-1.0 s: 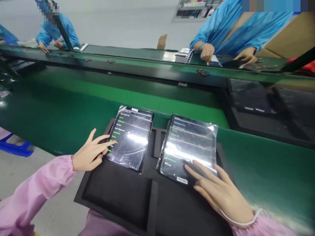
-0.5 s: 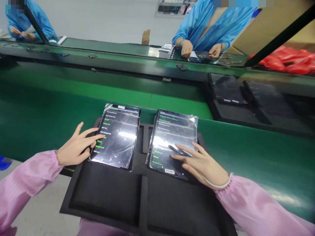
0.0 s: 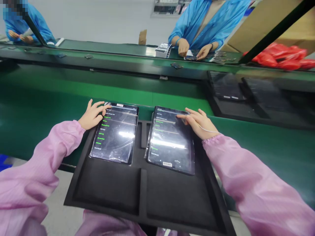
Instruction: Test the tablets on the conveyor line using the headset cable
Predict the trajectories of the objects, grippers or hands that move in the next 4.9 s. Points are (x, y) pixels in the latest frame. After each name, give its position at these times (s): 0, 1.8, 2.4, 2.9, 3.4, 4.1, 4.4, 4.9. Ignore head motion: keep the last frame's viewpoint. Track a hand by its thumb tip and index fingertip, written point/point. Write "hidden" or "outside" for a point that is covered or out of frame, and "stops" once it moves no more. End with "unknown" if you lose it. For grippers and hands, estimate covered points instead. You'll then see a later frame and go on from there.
black foam tray with two tablets: (144, 165) (196, 84) (218, 77) (245, 67) stops
white headset cable: (209, 131) hidden hidden (212, 110) (181, 113) (186, 107) stops
left hand: (100, 116)/(110, 109) (160, 107)/(159, 100) (165, 97)/(162, 95) (170, 111)/(170, 108) (167, 113)/(167, 113) (172, 105)/(170, 113) (172, 99)/(166, 112) (167, 98)/(162, 112)
right hand: (186, 117)/(181, 125) (302, 159)/(270, 162) unknown

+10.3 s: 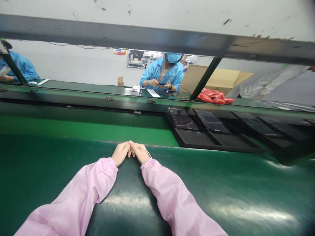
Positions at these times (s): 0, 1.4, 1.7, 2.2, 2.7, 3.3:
white headset cable: (148, 152) (148, 152) (147, 150) (144, 146) (145, 145) (145, 144)
right hand: (130, 141)/(131, 153) (130, 140)/(133, 154) (129, 140)/(132, 153) (129, 136)/(132, 150) (130, 134)/(132, 148) (131, 133)/(133, 148)

